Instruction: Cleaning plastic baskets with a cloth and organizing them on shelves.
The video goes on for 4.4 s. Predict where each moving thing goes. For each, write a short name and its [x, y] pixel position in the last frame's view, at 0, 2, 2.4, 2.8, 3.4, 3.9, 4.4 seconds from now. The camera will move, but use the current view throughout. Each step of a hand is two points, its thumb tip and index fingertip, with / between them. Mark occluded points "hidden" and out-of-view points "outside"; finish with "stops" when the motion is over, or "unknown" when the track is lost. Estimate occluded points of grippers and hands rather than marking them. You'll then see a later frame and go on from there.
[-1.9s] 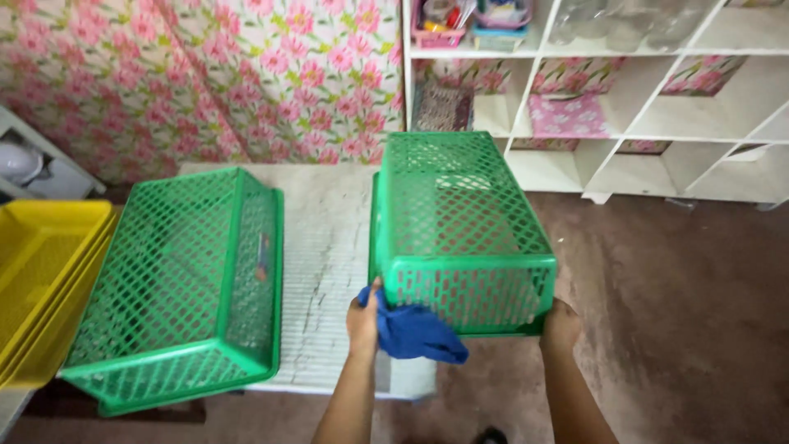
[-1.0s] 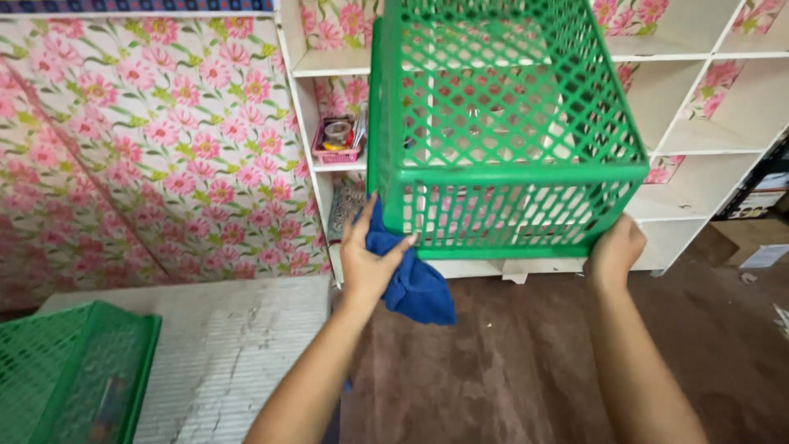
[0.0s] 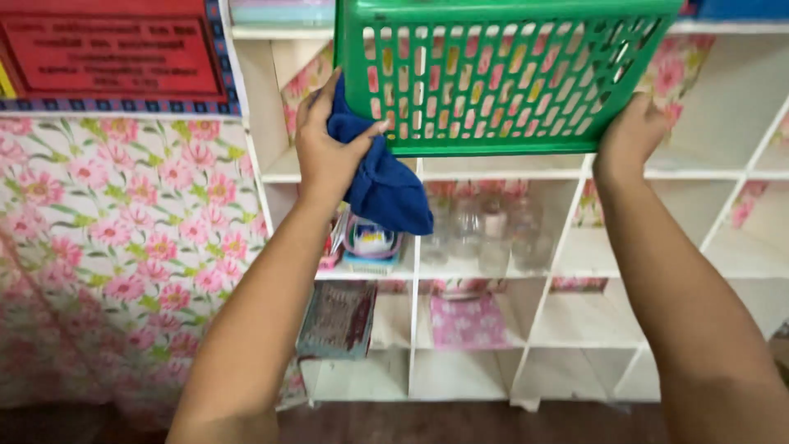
green plastic basket: [493, 72] outside outside outside outside hidden hidden
blue cloth: [382, 183] [396, 10] [391, 20] [392, 25] [378, 103] [395, 174] [388, 331]
left hand: [385, 117]/[333, 62] outside outside outside [376, 76]/[389, 50] [393, 170]/[390, 133] [383, 294]/[351, 284]
right hand: [654, 85]/[633, 87] outside outside outside outside [399, 197]/[397, 166] [390, 344]/[374, 309]

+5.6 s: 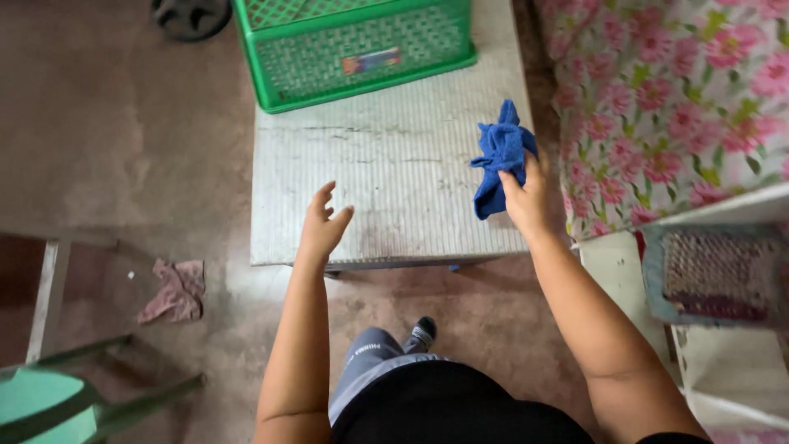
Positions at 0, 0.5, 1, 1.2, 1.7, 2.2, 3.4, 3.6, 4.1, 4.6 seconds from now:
green plastic basket: [357, 43] [357, 43] [373, 71] [374, 73] [403, 87] [420, 138] [448, 188] [442, 210] [432, 228] [426, 220]
blue cloth: [503, 158] [431, 106] [425, 127] [426, 132] [424, 172] [398, 257] [485, 203] [471, 178] [350, 67] [517, 186]
left hand: [351, 212]/[333, 186] [254, 148]/[240, 137] [244, 116]/[247, 115] [245, 123]/[247, 114] [251, 129]/[258, 120] [243, 93]/[259, 101] [321, 132]/[317, 100] [335, 104]/[329, 67] [339, 110]/[346, 77] [344, 100]/[338, 66]
right hand: [498, 175]/[516, 153] [430, 124]/[431, 97] [413, 140]/[419, 113] [411, 143]/[419, 118] [413, 183]/[418, 158] [383, 251]/[400, 237] [473, 208]/[503, 202] [455, 174]/[471, 159] [335, 86]/[331, 58] [519, 206]/[526, 190]

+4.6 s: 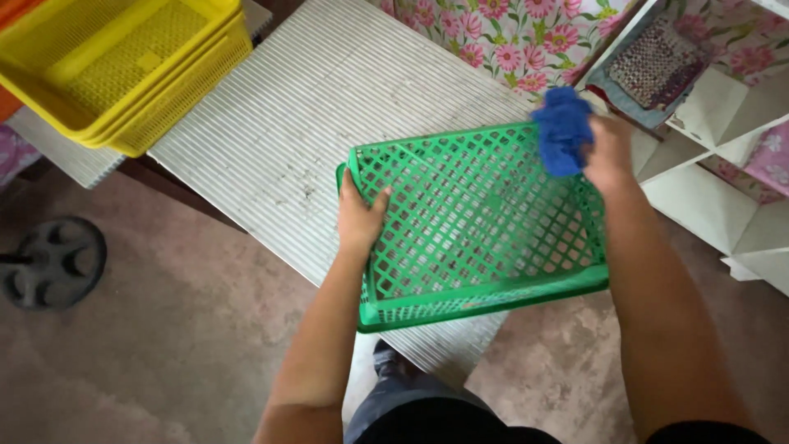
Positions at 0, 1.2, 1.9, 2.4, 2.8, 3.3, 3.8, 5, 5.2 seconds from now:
green plastic basket: [481, 222] [476, 215] [471, 224] [477, 210] [496, 207] [578, 164] [477, 226] [473, 225] [478, 217]
blue cloth: [563, 131] [583, 241] [456, 278] [532, 305] [555, 303] [672, 205] [589, 211] [486, 180] [482, 177]
left hand: [389, 191]/[346, 170] [376, 183]/[338, 170] [381, 235]/[351, 207] [351, 302]/[347, 251] [356, 307]/[354, 250] [340, 186]/[336, 118] [334, 164]/[335, 132] [305, 207]/[296, 158] [306, 208]/[295, 158]
right hand: [578, 143]/[578, 127] [581, 275]/[587, 251] [445, 308]/[444, 287] [570, 290]/[550, 286] [576, 269]/[567, 272] [761, 165]/[742, 139] [588, 183]/[610, 174] [478, 186]/[502, 170] [463, 181]/[474, 169]

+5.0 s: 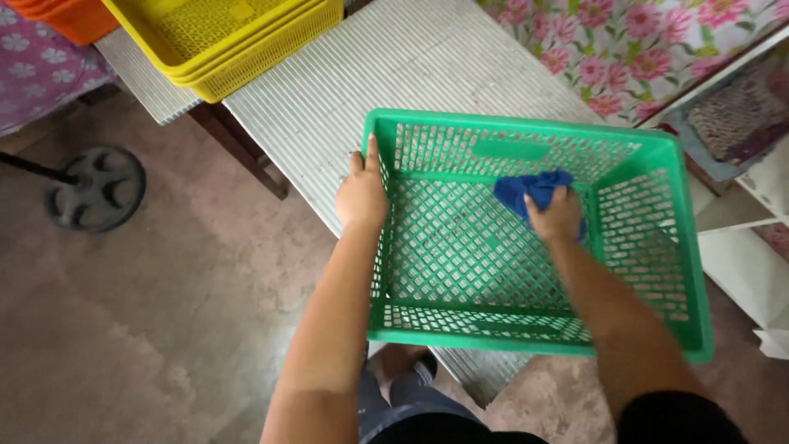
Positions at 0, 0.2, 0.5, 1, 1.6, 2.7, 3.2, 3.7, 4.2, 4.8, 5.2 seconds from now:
green plastic basket: [524, 234] [528, 230] [521, 230] [523, 225] [520, 224] [508, 250] [520, 242] [505, 237] [509, 231] [521, 219] [514, 220]
blue cloth: [533, 197] [529, 193] [454, 196] [454, 185] [574, 192] [398, 235] [409, 303] [587, 300] [554, 187] [412, 270] [568, 258]
left hand: [368, 186]/[370, 139] [369, 188]/[369, 139] [369, 190]/[368, 140] [373, 189]/[373, 142] [371, 177]/[370, 134] [361, 186]/[349, 131] [376, 186]/[365, 128] [372, 183]/[373, 135] [375, 183]/[370, 135] [377, 172]/[373, 126] [363, 162]/[354, 118]
right hand: [525, 202]/[551, 191] [509, 194]/[523, 185] [436, 200]/[440, 183] [458, 203]/[444, 190] [567, 198]/[579, 192] [389, 247]/[391, 223] [409, 309]/[396, 293] [587, 305]/[572, 293] [557, 198]/[567, 174] [436, 289]/[418, 269] [578, 260]/[554, 244]

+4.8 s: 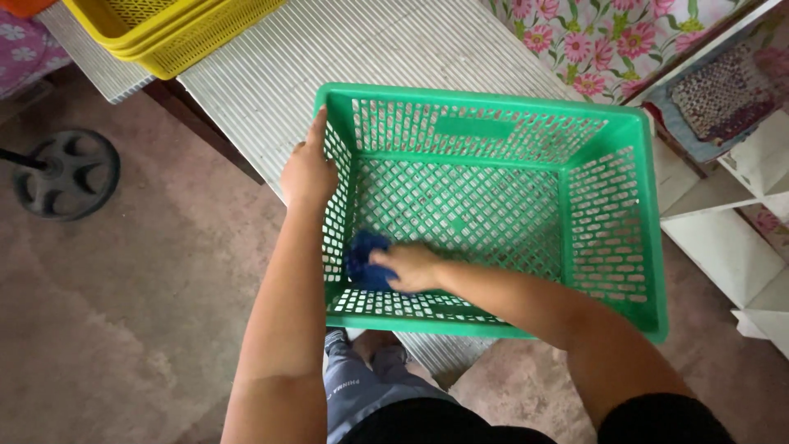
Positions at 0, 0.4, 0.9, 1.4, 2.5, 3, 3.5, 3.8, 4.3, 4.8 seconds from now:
green plastic basket: [483, 212] [476, 213] [484, 240] [484, 240] [487, 227] [490, 217] [498, 227] [482, 231] [468, 229] [463, 246]
blue cloth: [370, 261] [529, 253] [392, 74] [298, 52] [488, 99] [436, 96] [635, 152] [628, 163] [612, 264] [567, 312]
left hand: [327, 161]/[323, 112] [313, 150]/[304, 103] [312, 96]/[279, 40] outside [345, 122]/[347, 75] [349, 111]/[344, 71] [357, 102]/[356, 74] [443, 116]/[435, 87] [455, 111]/[439, 95] [456, 120]/[446, 105]
right hand: [393, 281]/[377, 260] [538, 256]/[518, 238] [408, 97]/[404, 58] [316, 82]/[294, 38] [467, 100]/[475, 72] [435, 79]/[436, 86] [695, 127]/[703, 126] [648, 165]/[675, 157] [628, 285]/[663, 289] [567, 334]/[598, 347]

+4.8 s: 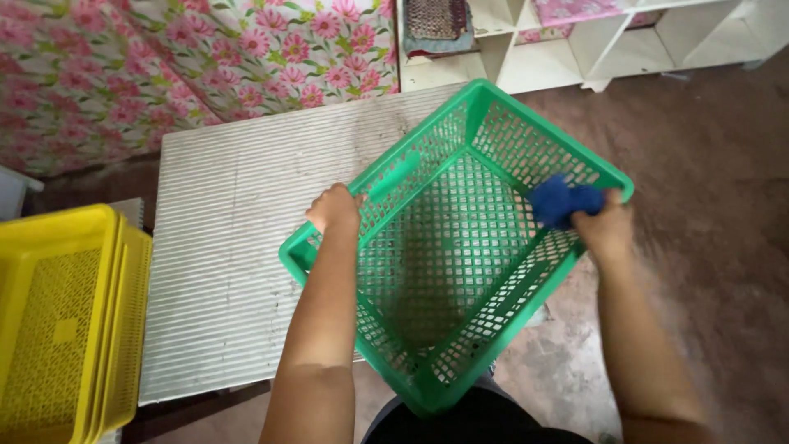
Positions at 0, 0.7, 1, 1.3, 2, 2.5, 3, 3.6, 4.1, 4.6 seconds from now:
green plastic basket: [454, 247] [445, 213] [449, 208] [469, 208] [464, 225] [477, 223] [480, 218] [485, 223] [484, 218] [488, 210]
blue cloth: [562, 202] [529, 162] [508, 163] [501, 217] [462, 229] [458, 206] [466, 199] [472, 220] [453, 151] [464, 164]
left hand: [361, 196]/[341, 196] [354, 210]/[343, 212] [349, 218]/[339, 215] [361, 220]/[350, 219] [378, 184]/[358, 139] [384, 166]/[378, 144] [388, 162]/[380, 137] [385, 163]/[382, 141] [382, 157]/[390, 124] [392, 158]/[398, 121]
right hand: [581, 213]/[602, 196] [552, 155]/[561, 132] [527, 164]/[525, 138] [519, 244]/[497, 232] [481, 233]/[487, 203] [436, 191]/[463, 169] [448, 182]/[448, 163] [452, 212]/[451, 196] [449, 145]/[465, 109] [452, 162]/[458, 142]

